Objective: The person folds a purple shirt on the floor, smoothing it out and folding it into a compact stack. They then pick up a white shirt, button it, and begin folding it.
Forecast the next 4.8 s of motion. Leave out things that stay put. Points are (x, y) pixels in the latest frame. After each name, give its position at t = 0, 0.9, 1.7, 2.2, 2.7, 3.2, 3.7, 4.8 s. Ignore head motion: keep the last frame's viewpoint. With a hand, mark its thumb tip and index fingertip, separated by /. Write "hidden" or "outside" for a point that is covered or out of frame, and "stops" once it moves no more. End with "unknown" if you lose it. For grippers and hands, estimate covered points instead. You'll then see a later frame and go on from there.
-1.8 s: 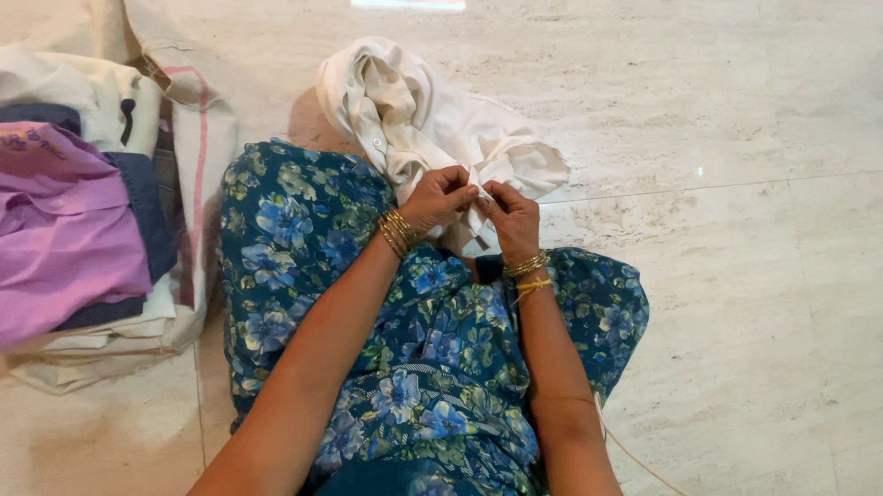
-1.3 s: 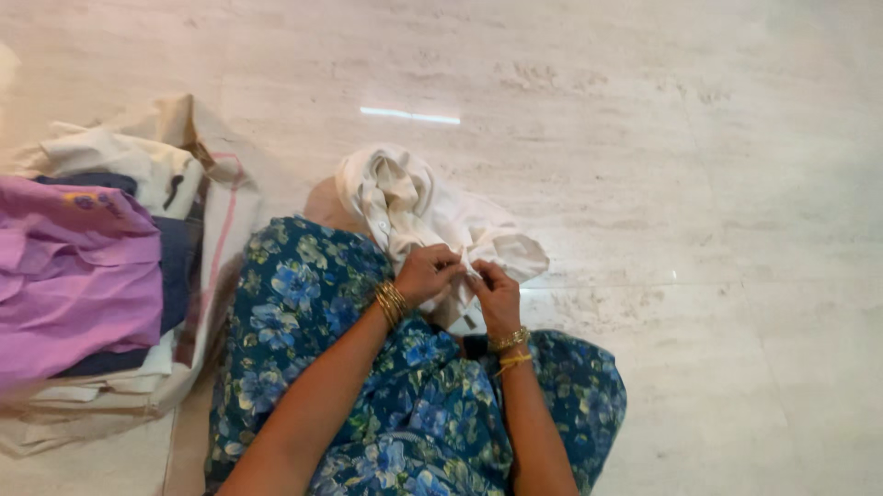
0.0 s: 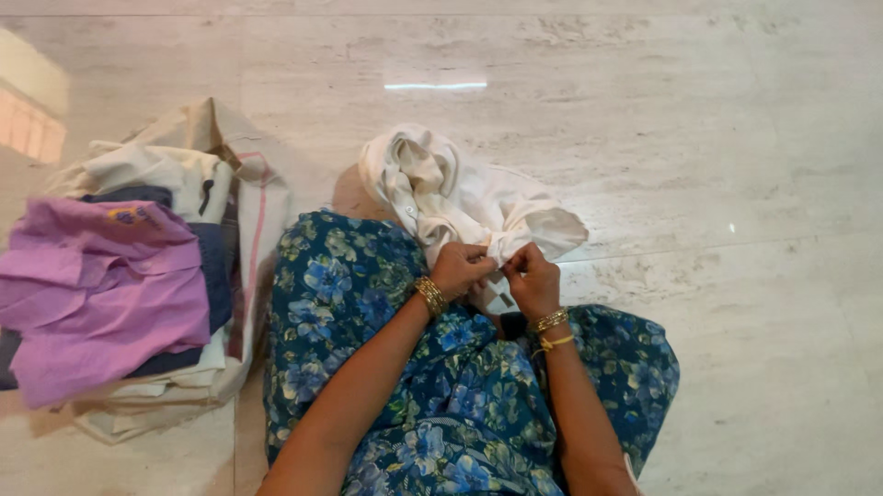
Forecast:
left hand: (493, 262)/(496, 258) (488, 251)/(490, 255) (496, 262)/(500, 253) (502, 275)/(508, 266) (488, 248)/(494, 246) (491, 250)/(495, 259) (496, 257)/(500, 264) (406, 219)/(419, 210)
right hand: (505, 262)/(515, 261) (493, 261)/(511, 240) (510, 268)/(546, 219) (508, 275)/(526, 225) (496, 259)/(502, 252) (502, 268)/(503, 258) (497, 266)/(507, 269) (560, 247)/(567, 233)

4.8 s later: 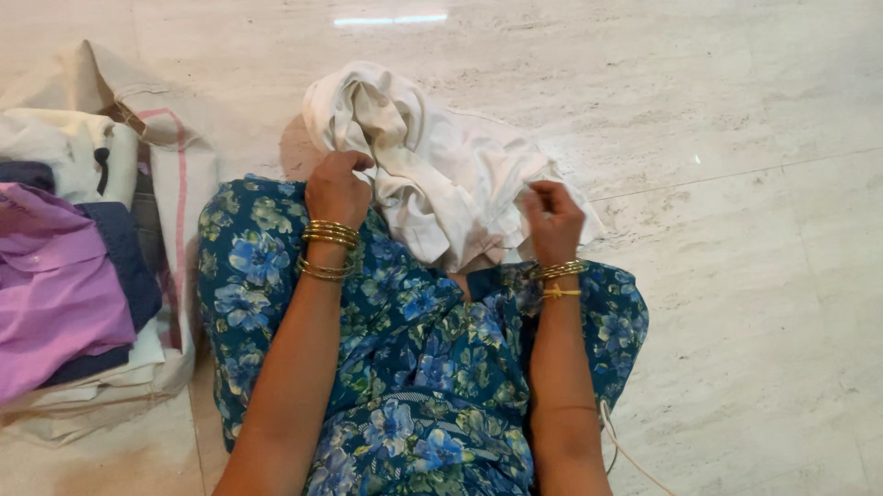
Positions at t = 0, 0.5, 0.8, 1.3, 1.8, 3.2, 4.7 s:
white shirt: (435, 163) (443, 164) (479, 178) (502, 177) (482, 162) (477, 196) (486, 204)
left hand: (354, 175)/(368, 164) (404, 197)/(416, 181) (414, 200)/(423, 183) (412, 212)/(417, 186) (334, 133)/(327, 94) (414, 265)/(422, 241) (367, 196)/(375, 134)
right hand: (529, 200)/(536, 184) (476, 202)/(466, 181) (592, 197)/(581, 181) (639, 196)/(635, 187) (639, 203)/(632, 195) (470, 228)/(466, 219) (526, 228)/(548, 177)

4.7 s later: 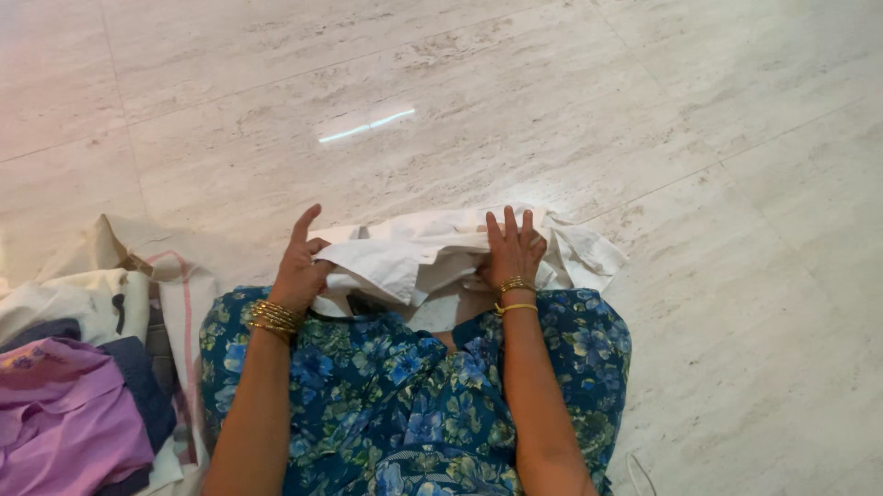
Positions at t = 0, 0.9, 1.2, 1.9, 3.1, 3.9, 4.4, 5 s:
white shirt: (441, 251) (438, 228) (436, 229) (457, 231) (422, 205) (415, 222) (419, 216) (428, 226)
left hand: (334, 268)/(329, 216) (255, 230)/(261, 213) (305, 223)/(273, 207) (320, 230)/(329, 232) (306, 229)/(322, 216) (263, 223)/(277, 211) (235, 205)/(242, 205) (308, 197)/(315, 189)
right hand: (489, 263)/(492, 215) (556, 236)/(543, 243) (532, 209)/(511, 210) (500, 137)/(501, 118) (394, 285)/(396, 244) (475, 209)/(477, 206) (405, 276)/(412, 265) (506, 223)/(504, 220)

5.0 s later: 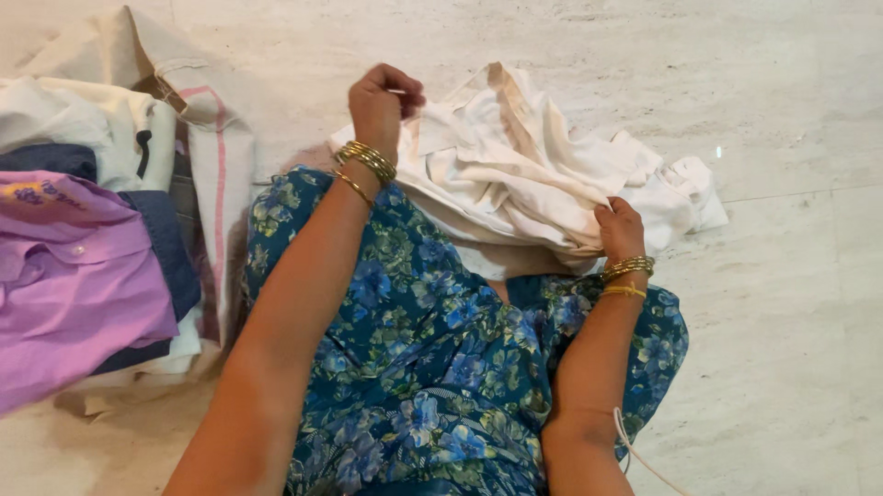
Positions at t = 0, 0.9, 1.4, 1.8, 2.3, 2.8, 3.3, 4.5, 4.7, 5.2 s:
white shirt: (517, 176) (536, 174) (543, 190) (530, 219) (474, 281) (468, 266) (447, 270) (498, 275) (548, 284) (536, 256)
left hand: (398, 90)/(412, 85) (490, 200)/(493, 195) (478, 119)/(476, 128) (381, 219)/(369, 231) (395, 359)/(400, 344) (339, 162)/(347, 156) (172, 344)/(188, 333) (566, 119)/(561, 121) (703, 201)/(683, 191) (536, 225)/(531, 214)
right hand: (597, 203)/(592, 196) (605, 199)/(600, 183) (649, 221)/(647, 207) (626, 253)/(616, 241) (553, 256)/(565, 221) (471, 286)/(469, 259) (444, 369)/(416, 337) (496, 280)/(502, 269) (646, 253)/(660, 253) (537, 251)/(537, 249)

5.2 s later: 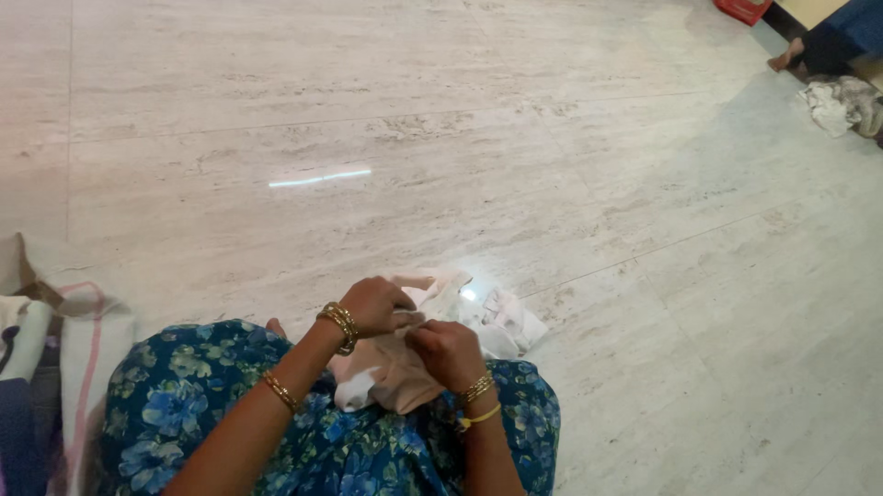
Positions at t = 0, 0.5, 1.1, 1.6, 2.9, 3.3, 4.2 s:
white shirt: (421, 344) (438, 306) (425, 302) (432, 303) (435, 304) (436, 305) (445, 305)
left hand: (414, 319)/(411, 312) (388, 327)/(387, 314) (381, 308)/(376, 301) (386, 328)/(386, 319) (388, 329)/(387, 317) (382, 322)/(386, 311) (401, 329)/(404, 309)
right hand: (415, 339)/(414, 338) (395, 324)/(397, 308) (394, 337)/(398, 333) (389, 333)/(383, 305) (390, 325)/(391, 319) (388, 322)/(384, 311) (407, 318)/(412, 325)

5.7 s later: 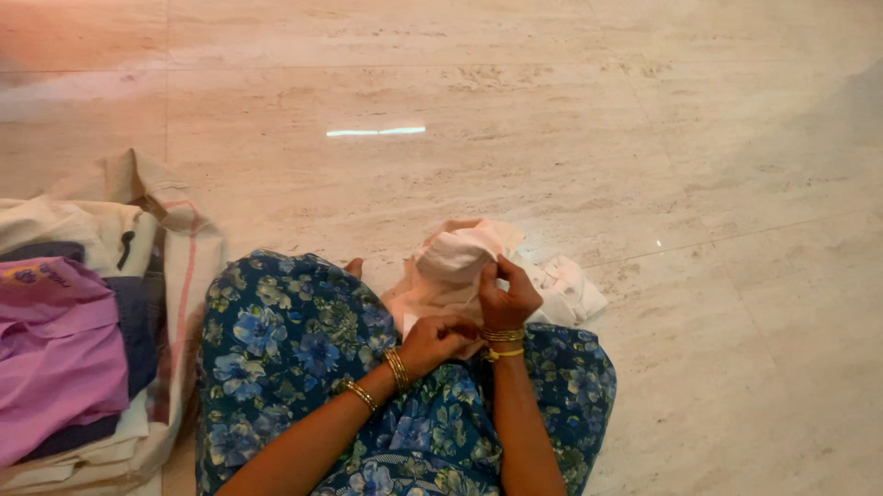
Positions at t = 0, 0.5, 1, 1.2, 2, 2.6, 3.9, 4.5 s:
white shirt: (466, 276) (487, 266) (484, 232) (467, 253) (457, 259) (463, 253) (455, 252) (452, 256)
left hand: (461, 330)/(473, 325) (406, 199)/(418, 215) (511, 130)/(492, 161) (508, 182)/(478, 204) (431, 217)/(436, 225) (431, 255)/(434, 249) (426, 257)/(428, 257) (428, 263)/(431, 262)
right hand: (493, 260)/(500, 255) (434, 279)/(436, 263) (504, 237)/(528, 224) (499, 242)/(499, 239) (449, 245)/(453, 246) (438, 256)/(450, 259) (427, 265)/(435, 268) (433, 261)/(445, 265)

